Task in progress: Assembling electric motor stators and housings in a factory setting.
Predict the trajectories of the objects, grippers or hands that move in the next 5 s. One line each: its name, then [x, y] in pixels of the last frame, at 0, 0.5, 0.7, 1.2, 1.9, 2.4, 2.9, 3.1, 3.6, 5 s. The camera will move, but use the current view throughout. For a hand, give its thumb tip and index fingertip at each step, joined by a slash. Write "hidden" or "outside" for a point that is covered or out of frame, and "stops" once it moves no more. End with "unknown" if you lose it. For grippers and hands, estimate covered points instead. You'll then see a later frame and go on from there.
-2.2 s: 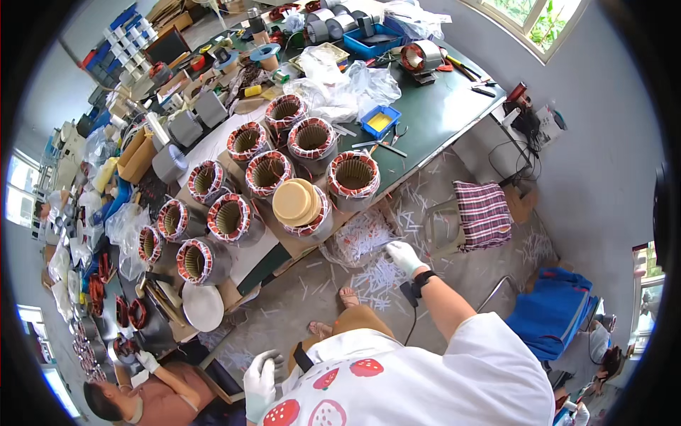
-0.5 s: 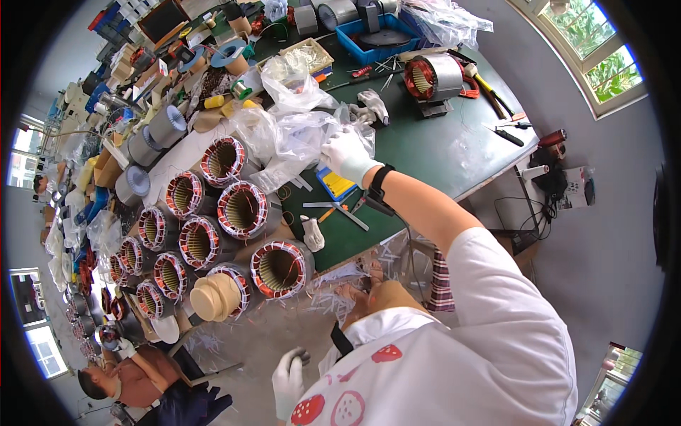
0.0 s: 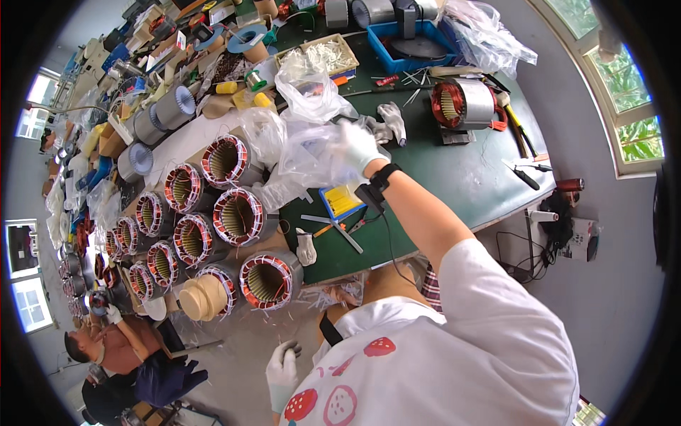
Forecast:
clear plastic bag: [316, 155] [320, 159] [303, 151] [315, 169] [339, 146] stops
left hand: [288, 353]/[292, 345] [317, 339]/[319, 330] [326, 345]/[327, 336] [331, 358]/[329, 347] outside/[297, 419] outside [236, 420]/[239, 413] [201, 407]/[203, 400] [143, 372]/[145, 366] [125, 329]/[130, 327]
right hand: [330, 144]/[338, 128] [309, 183]/[300, 176] [314, 122]/[309, 104] [348, 149]/[340, 129] [313, 332]/[304, 334] [258, 363]/[254, 365] [202, 353]/[199, 354] [160, 341]/[159, 340] unknown

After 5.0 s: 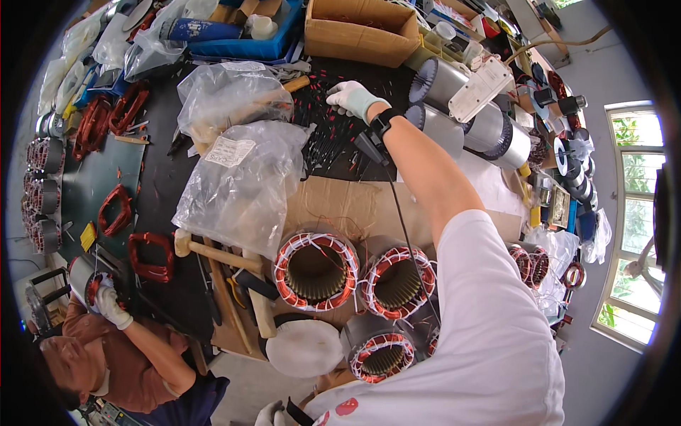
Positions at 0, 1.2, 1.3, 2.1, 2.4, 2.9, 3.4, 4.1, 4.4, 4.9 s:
bundle of black wire sleeves with red bands: [326, 110] [343, 104] [344, 103] hidden outside outside outside outside outside outside
left hand: [280, 413]/[280, 402] [283, 425]/[283, 413] [283, 425]/[283, 413] outside outside outside outside outside outside outside
right hand: [326, 102]/[326, 98] [358, 115]/[352, 125] [360, 115]/[354, 125] unknown

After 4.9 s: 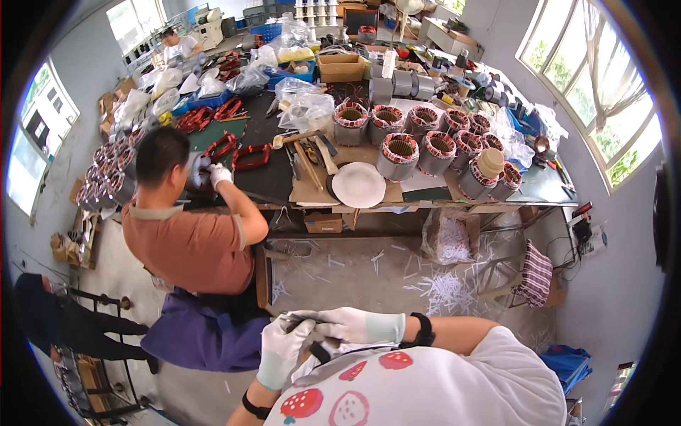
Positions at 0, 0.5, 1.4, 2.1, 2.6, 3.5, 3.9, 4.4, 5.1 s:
bundle of black wire sleeves with red bands: [316, 330] [398, 189] [418, 96] [413, 111] [412, 113] [387, 102] [374, 183] outside outside
left hand: [309, 321]/[312, 316] [350, 156]/[356, 158] [340, 38]/[337, 38] [328, 97]/[330, 96] [330, 93]/[329, 93] [374, 100]/[376, 92] [370, 203]/[364, 190] outside outside
right hand: [318, 331]/[303, 325] [401, 189]/[394, 202] [420, 93]/[408, 94] [414, 110]/[406, 115] [413, 112]/[405, 117] [386, 103]/[377, 99] [361, 173]/[360, 187] outside outside

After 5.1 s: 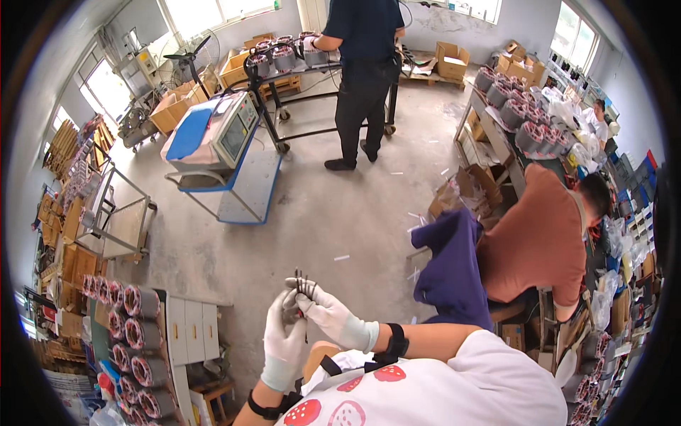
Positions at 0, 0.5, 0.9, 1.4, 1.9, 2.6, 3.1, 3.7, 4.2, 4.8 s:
bundle of black wire sleeves with red bands: [300, 295] [349, 117] [333, 87] [310, 57] [302, 52] [309, 46] [314, 38] [300, 40] stops
left hand: [301, 317]/[290, 292] [287, 167]/[293, 167] [306, 99]/[311, 99] [293, 57]/[295, 59] [310, 57]/[310, 54] [313, 43]/[312, 38] [303, 41]/[305, 41] [294, 43]/[296, 41] [297, 43]/[301, 44] [295, 44]/[296, 41]
right hand: [300, 296]/[286, 288] [346, 120]/[337, 124] [326, 86]/[326, 90] [305, 59]/[306, 60] [301, 52]/[300, 54] [305, 46]/[307, 47] [309, 38]/[311, 39] [299, 39]/[300, 39] stops

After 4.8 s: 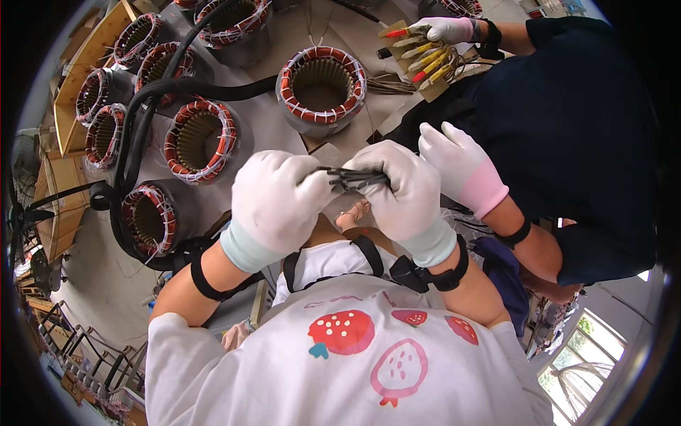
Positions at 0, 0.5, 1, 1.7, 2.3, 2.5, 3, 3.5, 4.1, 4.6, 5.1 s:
bundle of black wire sleeves with red bands: [356, 178] [358, 186] [347, 181] [417, 165] [452, 157] [472, 158] [471, 156] [491, 133] [313, 184] [298, 182] [332, 219]
single black wire sleeve with red band: hidden hidden hidden [455, 160] [435, 195] [419, 197] stops
left hand: [323, 187]/[320, 170] [328, 192]/[324, 171] [325, 190]/[329, 175] [432, 202]/[432, 201] [431, 197]/[431, 196] [358, 147]/[359, 143] [307, 51]/[307, 45] [256, 101]/[264, 83] [193, 61]/[198, 54] [170, 72]/[181, 64] [264, 5]/[266, 12]
right hand: [363, 184]/[355, 168] [362, 180]/[357, 168] [359, 191]/[354, 172] [477, 264]/[456, 259] [438, 167]/[434, 170] [463, 158]/[454, 165] [467, 151]/[455, 155] [487, 140]/[468, 135] [305, 194]/[289, 163] [310, 192]/[282, 170] [338, 221]/[314, 210]

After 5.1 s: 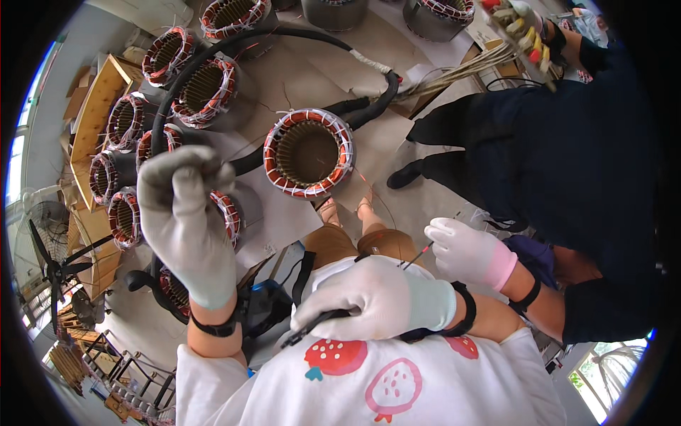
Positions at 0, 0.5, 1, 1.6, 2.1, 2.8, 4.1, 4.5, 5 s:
bundle of black wire sleeves with red bands: [317, 324] [334, 321] [329, 312] [339, 302] [354, 292] [380, 88] [289, 132] [290, 135] [293, 129]
left hand: [183, 174]/[197, 157] [303, 254]/[293, 238] [292, 260]/[281, 240] [123, 105]/[160, 95] [255, 122]/[273, 116] [305, 96]/[305, 86] [272, 154]/[267, 135] [271, 157]/[262, 143] [271, 153]/[269, 134]
right hand: [321, 327]/[302, 315] [340, 326]/[317, 320] [332, 318]/[311, 309] [339, 310]/[320, 299] [352, 304]/[335, 294] [350, 98]/[343, 96] [290, 141]/[286, 129] [300, 143]/[286, 131] [299, 140]/[291, 127]

